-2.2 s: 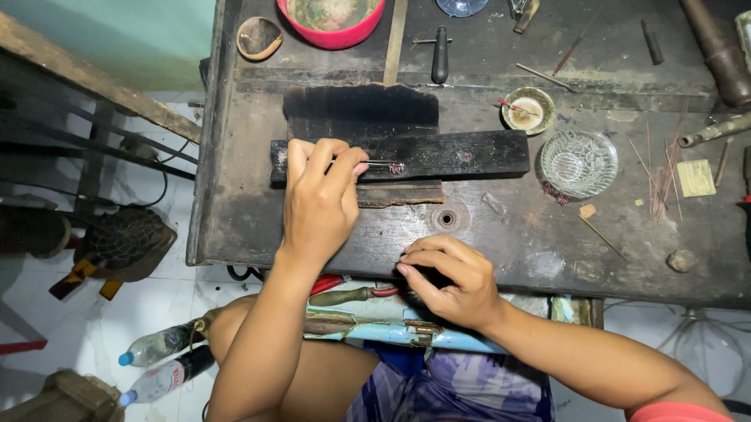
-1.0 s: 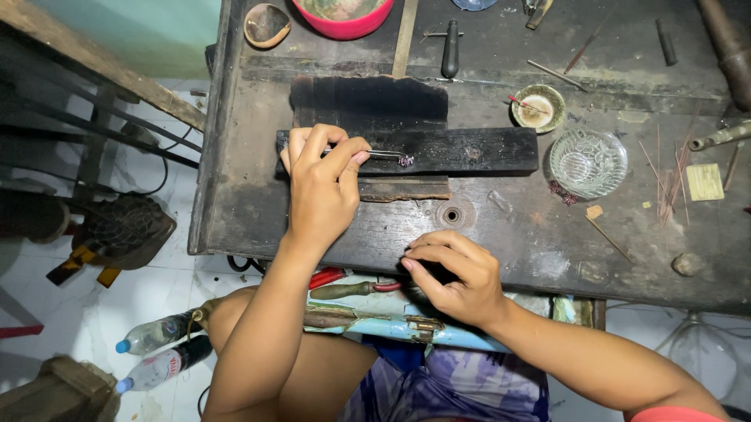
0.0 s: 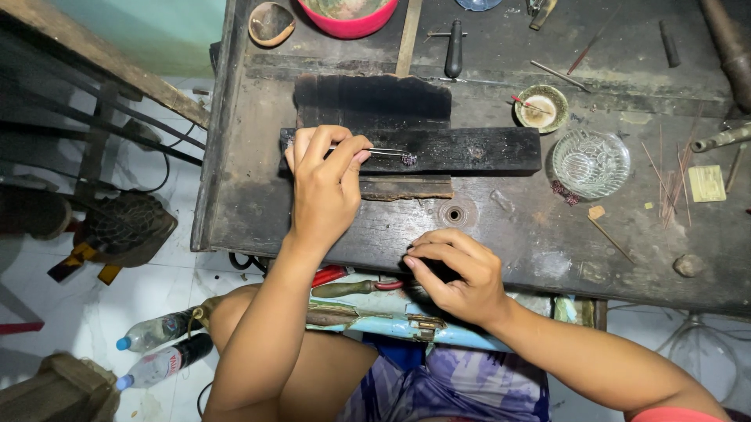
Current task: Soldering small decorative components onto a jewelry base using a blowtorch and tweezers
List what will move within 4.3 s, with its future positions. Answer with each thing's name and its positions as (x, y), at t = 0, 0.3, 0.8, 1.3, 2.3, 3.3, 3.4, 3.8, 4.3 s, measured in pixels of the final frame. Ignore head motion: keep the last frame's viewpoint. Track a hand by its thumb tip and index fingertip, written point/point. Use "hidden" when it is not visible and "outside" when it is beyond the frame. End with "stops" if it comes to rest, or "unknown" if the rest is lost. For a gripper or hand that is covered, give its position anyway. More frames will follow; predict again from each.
metal tweezers: (373, 150) (374, 151) (373, 153) (368, 150) (362, 162) (399, 249) stops
ribbed clear glass bowl: (590, 164) (590, 164) (590, 164) (590, 164) (597, 164) (448, 228) stops
left hand: (364, 151)/(369, 152) (366, 151)/(370, 154) (365, 155)/(369, 158) (361, 153)/(365, 151) (359, 166)/(353, 163) (412, 243)/(405, 246) stops
right hand: (410, 256)/(411, 256) (411, 256)/(411, 256) (411, 255)/(411, 255) (413, 255)/(413, 256) (566, 193)/(635, 131) (431, 259)/(469, 198) stops

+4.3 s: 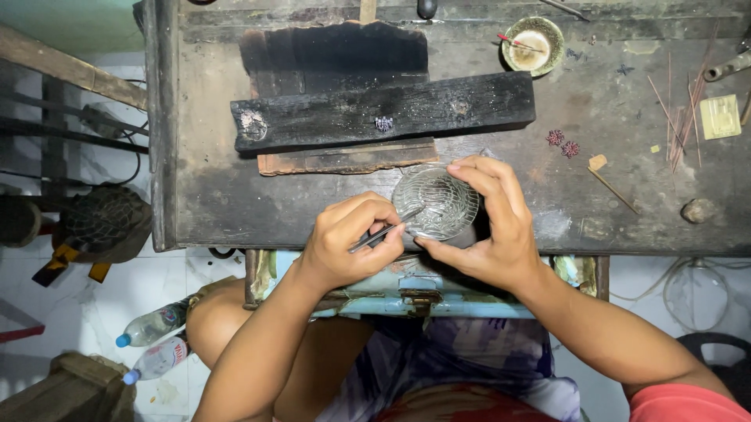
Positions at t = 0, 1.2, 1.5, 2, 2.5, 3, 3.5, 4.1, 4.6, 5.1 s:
metal tweezers: (386, 229) (309, 154) (313, 154) (324, 149) (329, 150) (334, 149) stops
ribbed clear glass bowl: (435, 203) (616, 83) (610, 88) stops
left hand: (399, 222)/(394, 225) (329, 144)/(321, 152) (329, 145)/(323, 154) (343, 140)/(335, 146) (349, 137)/(342, 142) stops
right hand: (418, 236)/(454, 170) (584, 109)/(688, 51) (581, 114)/(677, 61) (328, 253)/(354, 166) stops

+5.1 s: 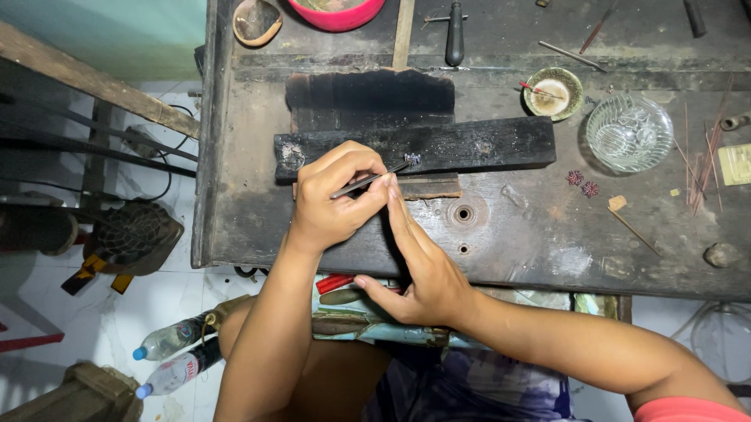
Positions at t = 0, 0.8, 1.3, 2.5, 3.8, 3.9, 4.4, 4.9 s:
metal tweezers: (368, 181) (369, 181) (377, 220) (397, 230) stops
bent-neck blowtorch: hidden hidden hidden hidden (393, 251) (422, 263) (472, 298) (435, 312)
red lighter: (333, 282) (333, 282) (333, 282) (333, 282) hidden hidden (380, 295) (411, 254)
left hand: (387, 173)/(382, 176) (387, 173)/(382, 177) (400, 210)/(400, 213) (176, 162)/(179, 155) (353, 287)/(354, 287) (352, 281)/(343, 282) (381, 295)/(386, 295) (400, 221)/(427, 252)
right hand: (358, 280)/(391, 195) (358, 279)/(390, 196) (372, 284)/(399, 260) (455, 395)/outside (404, 340)/(387, 334) (420, 354)/(399, 335) (457, 383)/(483, 314) (428, 398)/(451, 343)

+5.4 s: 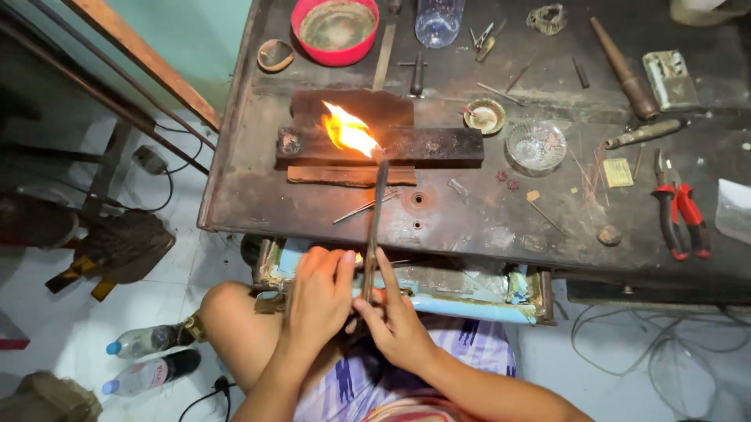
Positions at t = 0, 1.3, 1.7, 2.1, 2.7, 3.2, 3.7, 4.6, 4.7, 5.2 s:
metal tweezers: (364, 207) (447, 251) (456, 186) (418, 162) (417, 170) stops
bent-neck blowtorch: (373, 240) (340, 220) (344, 221) (345, 225) (342, 222) stops
left hand: (349, 257)/(348, 257) (330, 263)/(328, 251) (334, 264)/(331, 252) (335, 265)/(330, 253) (332, 265)/(328, 252) stops
right hand: (358, 306)/(379, 252) (458, 253)/(448, 251) (451, 205)/(465, 186) (429, 170)/(427, 162) (423, 174)/(423, 174) stops

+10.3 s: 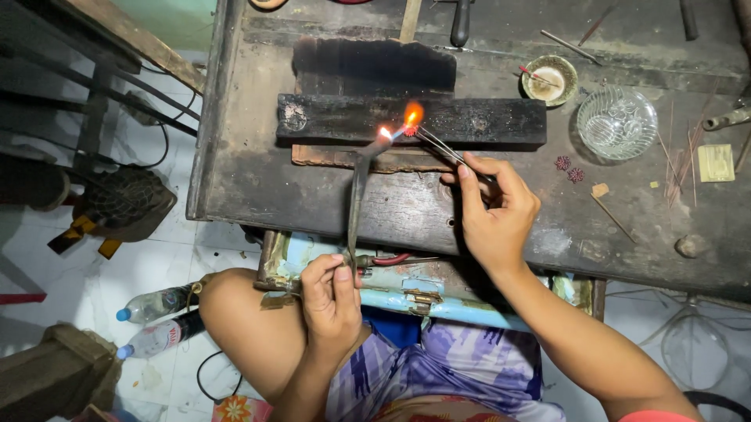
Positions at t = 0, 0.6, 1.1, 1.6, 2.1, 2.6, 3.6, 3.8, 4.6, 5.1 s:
bent-neck blowtorch: (353, 220) (349, 218) (357, 217) (355, 218) (354, 215) (363, 212) (364, 209) (363, 209) (141, 238) (190, 66)
left hand: (343, 274)/(338, 260) (340, 273)/(335, 258) (346, 270)/(343, 254) (344, 270)/(340, 255) (343, 266)/(339, 252) (348, 263)/(345, 247) (350, 259)/(348, 244) (349, 259)/(348, 243) (169, 259)/(159, 257) (185, 92)/(185, 100)

